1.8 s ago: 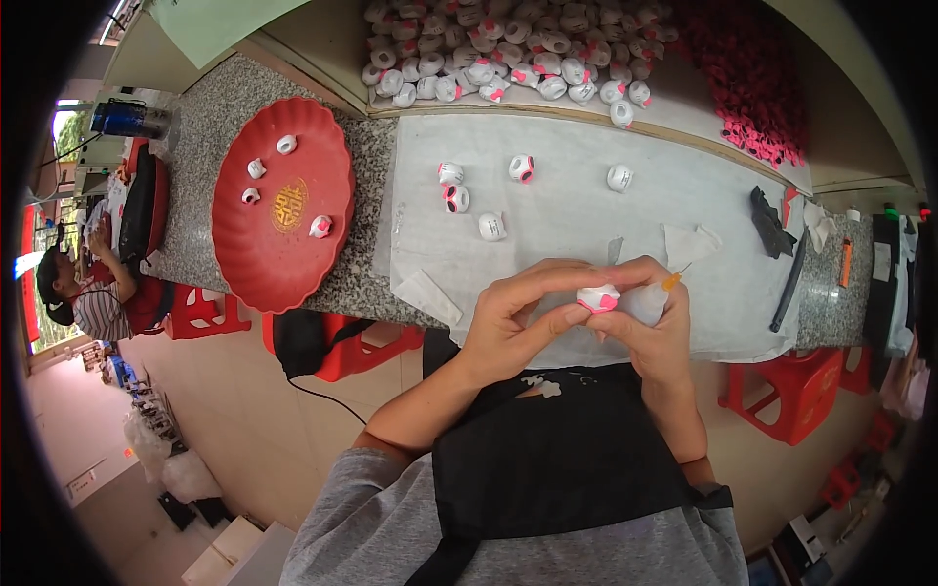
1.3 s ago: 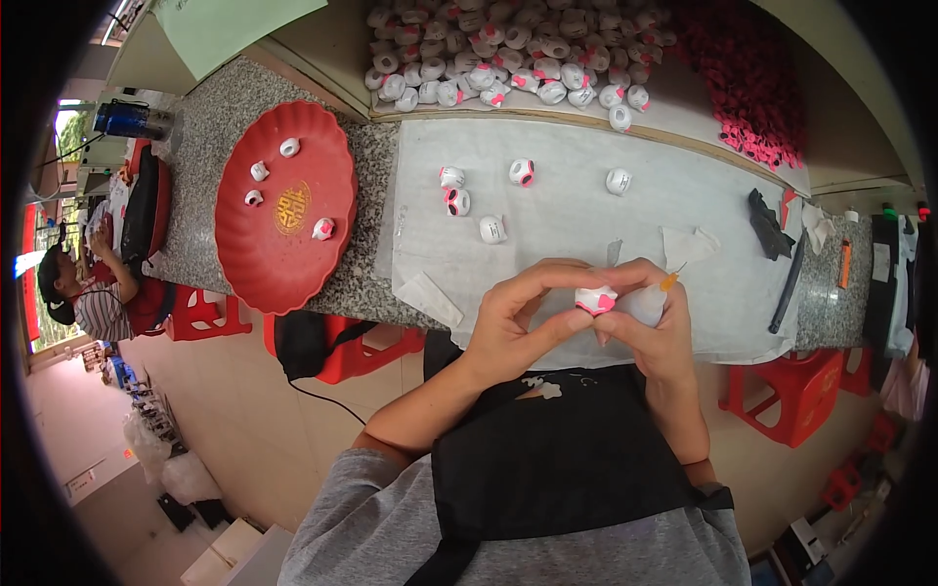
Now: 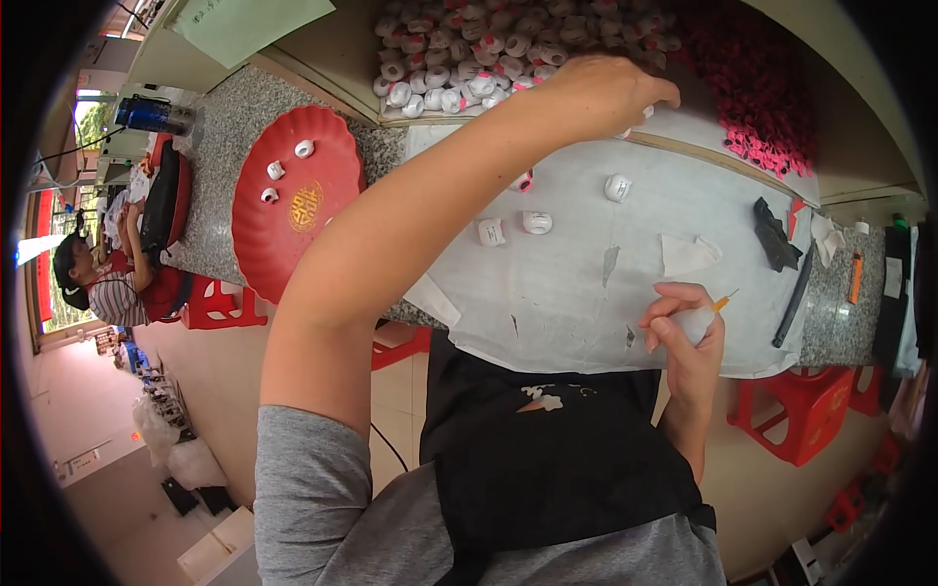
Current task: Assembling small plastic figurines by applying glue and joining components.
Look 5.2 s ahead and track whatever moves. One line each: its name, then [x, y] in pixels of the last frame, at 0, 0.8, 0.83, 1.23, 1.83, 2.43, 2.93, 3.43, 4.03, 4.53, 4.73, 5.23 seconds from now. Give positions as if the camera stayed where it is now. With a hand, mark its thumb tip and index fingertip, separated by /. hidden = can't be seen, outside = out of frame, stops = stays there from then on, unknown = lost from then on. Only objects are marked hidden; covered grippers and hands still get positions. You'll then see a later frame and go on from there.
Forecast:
translucent glue bottle with orange nozzle: [693, 324] [644, 298] [639, 298] [628, 314] [642, 305] [633, 320] [630, 322] [632, 318] [636, 328] [636, 326] [641, 324] [645, 332]
white cat figurine head with pink sunglasses: [522, 180] [559, 247] [559, 257] [571, 288] [583, 286] [584, 290] [583, 292] [579, 291] [595, 290] [592, 290] [595, 289] [601, 301]
white cat figurine head with pink bow: [624, 129] [572, 156] stops
left hand: [638, 118]/[651, 111] [563, 262]/[561, 228] [572, 280]/[566, 244] [586, 313]/[569, 273] [583, 311]/[581, 281] [559, 277]/[573, 277] [561, 285]/[568, 273] [550, 267]/[579, 266] [569, 298]/[576, 274] [563, 299]/[574, 276] [568, 298]/[577, 276] [576, 298]/[593, 276]
right hand: [656, 320]/[660, 289] [598, 303]/[608, 261] [591, 300]/[604, 256] [572, 317]/[592, 275] [592, 298]/[606, 269] [586, 308]/[598, 275] [584, 309]/[595, 278] [581, 306]/[595, 276] [593, 305]/[608, 278] [588, 306]/[605, 276] [592, 306]/[611, 280] [591, 314]/[617, 296]

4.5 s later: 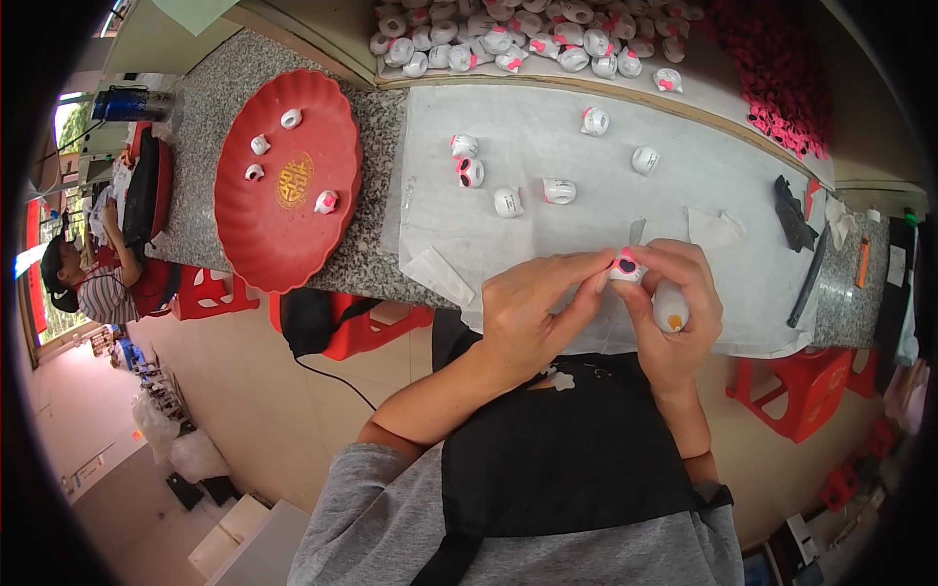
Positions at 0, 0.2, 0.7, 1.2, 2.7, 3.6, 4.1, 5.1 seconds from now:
translucent glue bottle with orange nozzle: [670, 306] [675, 304] [679, 312] [667, 301] [707, 289] [721, 297] [669, 295] [668, 307]
white cat figurine head with pink sunglasses: [626, 267] [629, 266] [635, 278] [623, 272] [611, 271] [613, 272] [624, 280] [621, 293]
left hand: [591, 275]/[605, 251] [597, 275]/[608, 250] [607, 274]/[626, 251] [600, 263]/[613, 251] [595, 260]/[612, 252] [602, 264]/[615, 255] [609, 273]/[619, 263] [619, 264]/[634, 261]
right hand: [618, 283]/[640, 251] [622, 283]/[645, 256] [621, 292]/[650, 273] [614, 285]/[639, 267] [688, 299]/[719, 268] [705, 307]/[728, 276] [629, 295]/[661, 261] [622, 303]/[634, 282]

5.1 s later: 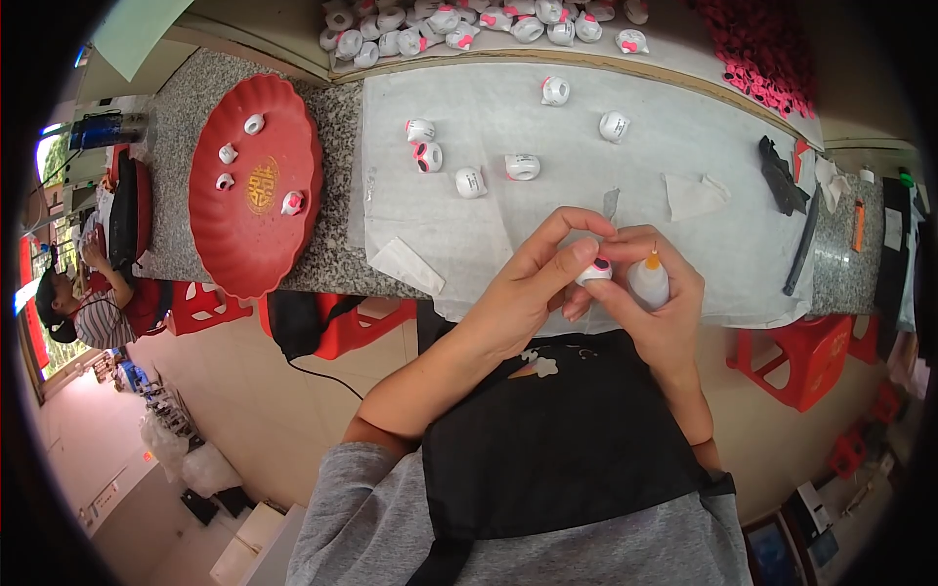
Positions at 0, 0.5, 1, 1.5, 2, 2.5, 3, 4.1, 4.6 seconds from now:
translucent glue bottle with orange nozzle: [648, 281] [648, 280] [647, 282] [646, 284] [657, 286] [663, 285] [649, 277] [689, 258] [699, 264]
white cat figurine head with pink bow: [522, 167] [522, 167] [522, 167] [522, 167] [522, 167] [522, 167] [522, 167] [487, 119] [477, 133]
white cat figurine head with pink sunglasses: [595, 270] [594, 269] [588, 264] [588, 273] [595, 265] [601, 261] [594, 252] [497, 66] [489, 84]
left hand: [589, 239]/[608, 234] [594, 236]/[609, 235] [544, 216]/[550, 236] [590, 253]/[607, 241] [548, 226]/[571, 236] [558, 239]/[566, 235] [589, 257]/[593, 233] [517, 125]/[494, 93] [496, 136]/[496, 113]
right hand: [598, 280]/[608, 257] [595, 284]/[603, 258] [590, 287]/[606, 254] [593, 283]/[606, 255] [597, 283]/[613, 258] [605, 282]/[626, 253] [595, 275]/[610, 246] [655, 250]/[661, 230] [662, 253]/[665, 235]

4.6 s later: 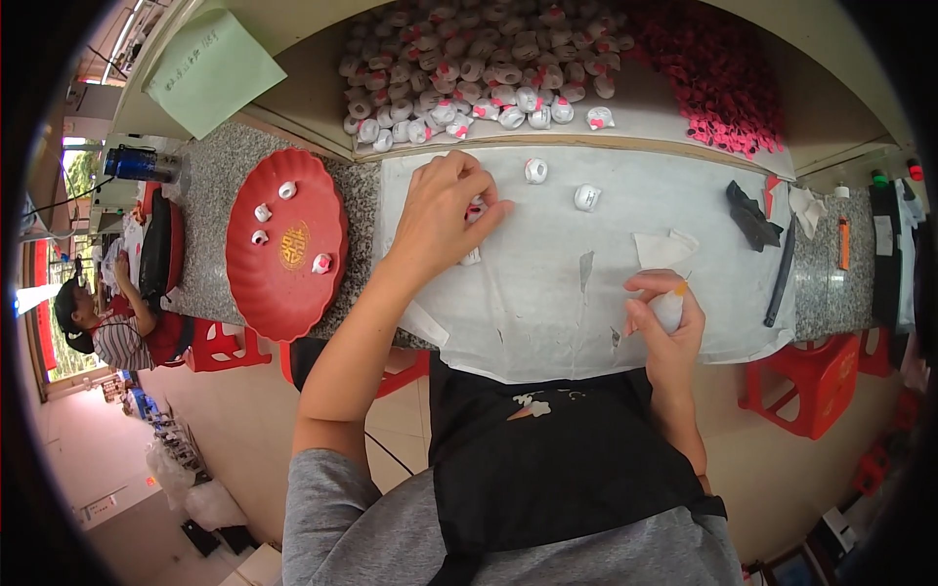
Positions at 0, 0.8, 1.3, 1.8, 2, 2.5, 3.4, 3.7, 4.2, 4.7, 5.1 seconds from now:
translucent glue bottle with orange nozzle: [667, 309] [693, 312] [658, 353] [652, 356] [651, 360] [653, 360] [649, 362] [644, 366] [678, 351] [724, 110] [720, 114]
white cat figurine head with pink sunglasses: [481, 169] [474, 193] stops
white cat figurine head with pink bow: [586, 198] [548, 269] [551, 292] [556, 297] [556, 299] [555, 298] [563, 306] [564, 305] [564, 298] [530, 273] [541, 274]
left hand: [490, 211]/[489, 192] [532, 282]/[551, 251] [548, 317]/[544, 268] [554, 324]/[552, 271] [554, 325]/[553, 275] [553, 322]/[552, 272] [566, 332]/[565, 282] [567, 331]/[567, 285] [562, 322]/[564, 274] [535, 299]/[525, 252] [543, 300]/[533, 254]
right hand: [632, 304]/[635, 287] [687, 329]/[712, 282] [636, 393]/[691, 330] [617, 395]/[685, 339] [615, 396]/[684, 342] [618, 388]/[689, 344] [614, 393]/[686, 345] [606, 398]/[675, 350] [654, 374]/[707, 333] [702, 110]/[714, 93] [695, 108]/[707, 99]

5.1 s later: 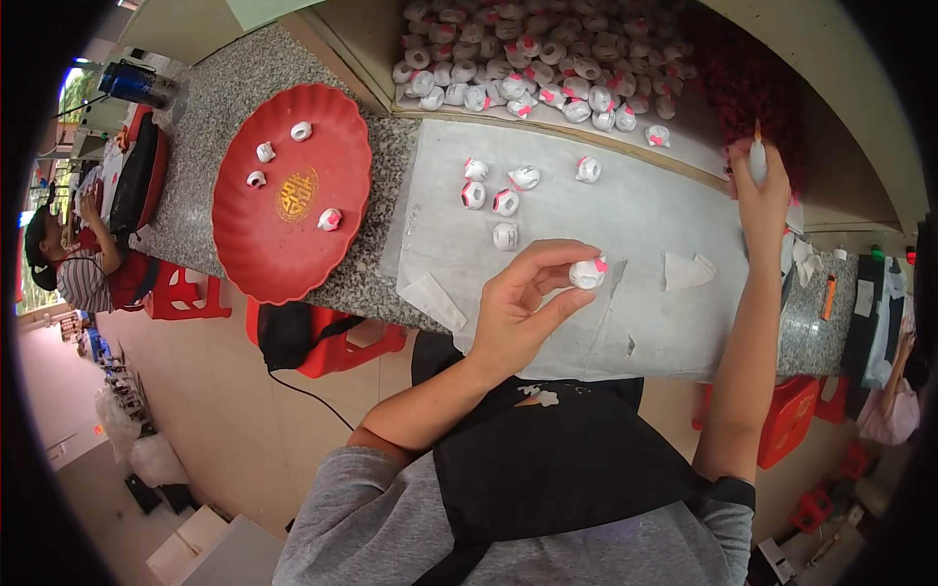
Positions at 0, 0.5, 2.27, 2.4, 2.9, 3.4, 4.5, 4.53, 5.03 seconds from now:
translucent glue bottle with orange nozzle: [758, 161] [691, 298] [660, 330] [658, 329] [658, 332] [658, 336] [687, 313] [688, 312] [698, 328]
white cat figurine head with pink bow: [588, 272] [586, 275] [611, 320] [609, 320] [611, 325] [613, 329] [568, 246] [567, 245] [561, 233]
white cat figurine head with pink bow: [658, 136] [658, 136] [658, 136] [658, 136] [658, 136] [658, 136] [658, 136] [658, 136] [644, 150]
left hand: [586, 298]/[585, 251] [586, 299]/[585, 253] [598, 335]/[609, 305] unknown
right hand: [739, 150]/[748, 145] [651, 287]/[656, 268] [608, 338]/[617, 300] [608, 338]/[616, 300] [611, 342]/[618, 306] [608, 347]/[619, 312] [653, 306]/[656, 276] [654, 306]/[659, 274] [691, 338]/[709, 278]

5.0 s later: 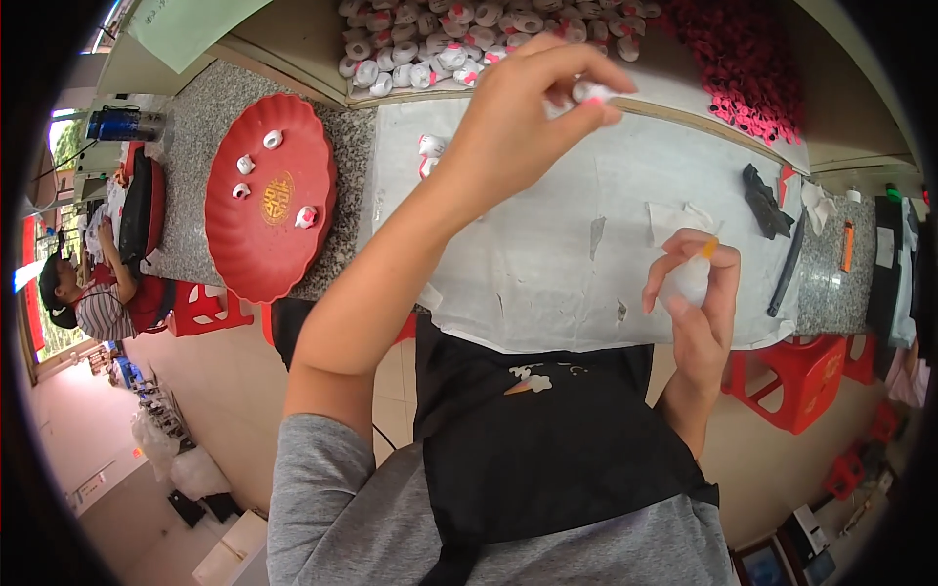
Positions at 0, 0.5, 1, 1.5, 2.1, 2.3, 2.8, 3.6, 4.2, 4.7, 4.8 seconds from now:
translucent glue bottle with orange nozzle: [686, 283] [717, 273] [684, 341] [670, 344] [671, 346] [670, 348] [665, 349] [755, 254] [727, 113] [703, 269] [675, 279]
white cat figurine head with pink bow: [592, 94] [533, 234] [566, 256] [568, 260] [571, 262] [574, 265] [575, 271] [545, 239] [559, 234] [560, 242] [562, 248]
tiny pink sunglasses: hidden hidden hidden hidden hidden hidden hidden hidden hidden [630, 260] [598, 276]
left hand: [600, 113]/[613, 88] [543, 251]/[548, 193] [563, 283]/[562, 233] [568, 289]/[563, 236] [570, 290]/[569, 237] [574, 293]/[573, 241] [576, 299]/[581, 250] [548, 271]/[540, 214] [562, 264]/[554, 209] [560, 269]/[555, 223] [559, 272]/[560, 231]
right hand: [678, 294]/[693, 225] [721, 297]/[725, 248] [654, 386]/[708, 320] [619, 387]/[697, 329] [625, 376]/[701, 335] [622, 381]/[700, 338] [611, 379]/[691, 337] [739, 255]/[764, 220] [728, 118]/[716, 92] [638, 265]/[658, 255] [610, 284]/[632, 271]

